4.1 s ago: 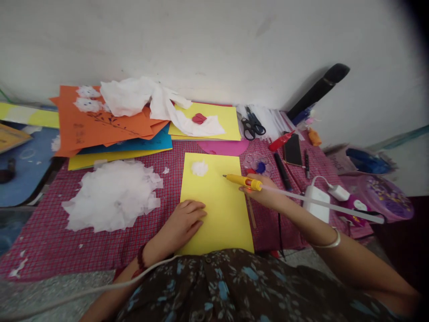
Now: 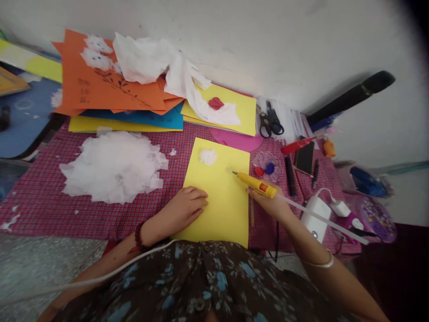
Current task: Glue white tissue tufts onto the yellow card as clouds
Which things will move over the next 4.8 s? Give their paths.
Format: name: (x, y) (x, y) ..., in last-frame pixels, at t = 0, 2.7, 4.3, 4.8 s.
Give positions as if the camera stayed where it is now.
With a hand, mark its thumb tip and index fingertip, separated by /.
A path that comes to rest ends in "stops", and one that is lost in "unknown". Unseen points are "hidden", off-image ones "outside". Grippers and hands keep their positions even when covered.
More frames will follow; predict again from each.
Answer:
yellow hot glue gun: hidden (257, 187) outside (402, 201)

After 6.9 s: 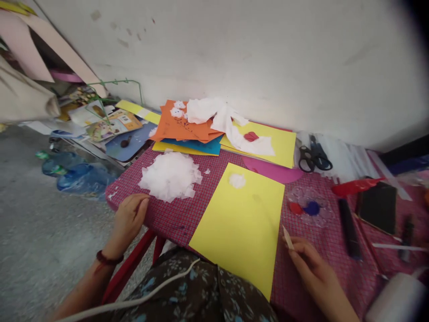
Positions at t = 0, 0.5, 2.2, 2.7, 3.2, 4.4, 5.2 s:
wooden tweezers: (290, 242) (301, 259) hidden hidden (292, 238) (317, 260) (261, 181)
left hand: (146, 201)/(149, 198) (135, 192)/(138, 188) (111, 195)/(115, 196) (109, 189)/(114, 189) (113, 189)/(116, 190) (210, 227)/(219, 219) (248, 271)/(258, 267)
right hand: (289, 251)/(287, 255) (302, 271)/(297, 272) unknown

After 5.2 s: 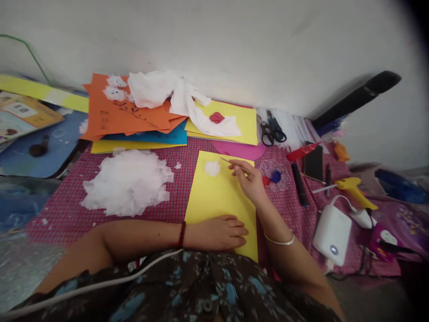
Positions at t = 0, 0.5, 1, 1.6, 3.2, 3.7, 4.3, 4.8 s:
wooden tweezers: (236, 166) (229, 173) (235, 172) (235, 173) (266, 167) (268, 168) (271, 168) (250, 183)
small white tissue piece: hidden hidden hidden hidden hidden hidden (174, 157) (231, 175)
left hand: (238, 251)/(244, 244) (238, 246)/(242, 244) (238, 246)/(243, 243) (238, 246)/(243, 243) (173, 182)/(178, 176) (168, 171)/(169, 165) (177, 161)/(175, 156) (229, 178)/(227, 171)
right hand: (235, 166)/(229, 162) (228, 173)/(222, 172) (233, 173)/(227, 171) (233, 174)/(227, 171) (267, 160)/(260, 168) unknown

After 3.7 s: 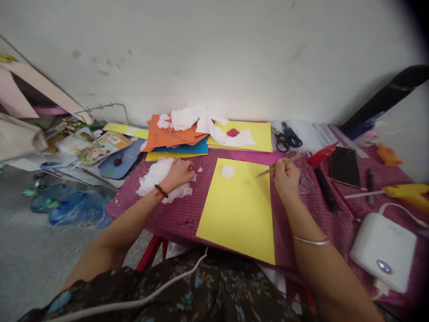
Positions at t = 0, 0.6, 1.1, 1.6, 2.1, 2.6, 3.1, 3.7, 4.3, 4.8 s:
wooden tweezers: (279, 162) (280, 161) (257, 172) (253, 168) (253, 172) (279, 163) (279, 161) (260, 169) (251, 168) (252, 168)
small white tissue piece: hidden (196, 153) (240, 166) (240, 169) (238, 172) (229, 166) (229, 164) (236, 173) (240, 173) (240, 172)
left hand: (193, 169)/(193, 165) (198, 155)/(197, 153) (239, 169)/(237, 163) (243, 174)/(240, 171) (239, 166)/(236, 170) (228, 163)/(225, 163) (229, 163)/(228, 163) (238, 170)/(238, 170) (241, 174)/(239, 176) (242, 175)/(240, 170)

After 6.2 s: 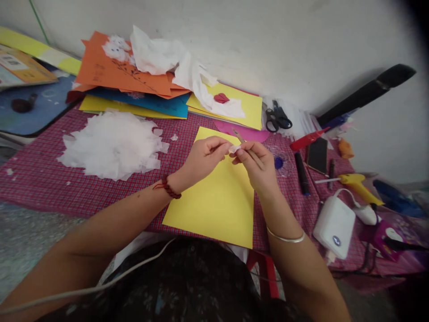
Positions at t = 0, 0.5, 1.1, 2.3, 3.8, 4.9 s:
wooden tweezers: (250, 152) (248, 151) (246, 151) (245, 152) (254, 155) (245, 167)
small white tissue piece: (234, 149) (234, 150) (233, 151) (231, 155) (183, 122) (150, 147)
left hand: (231, 147)/(233, 152) (227, 150)/(229, 156) (229, 152)/(233, 148) (229, 155)/(232, 155) (186, 121)/(186, 126) (262, 232)/(256, 224)
right hand: (237, 150)/(237, 151) (235, 151)/(236, 152) (233, 153)/(235, 154) (234, 152)/(234, 154) (254, 159)/(244, 156) (79, 305)/(76, 287)

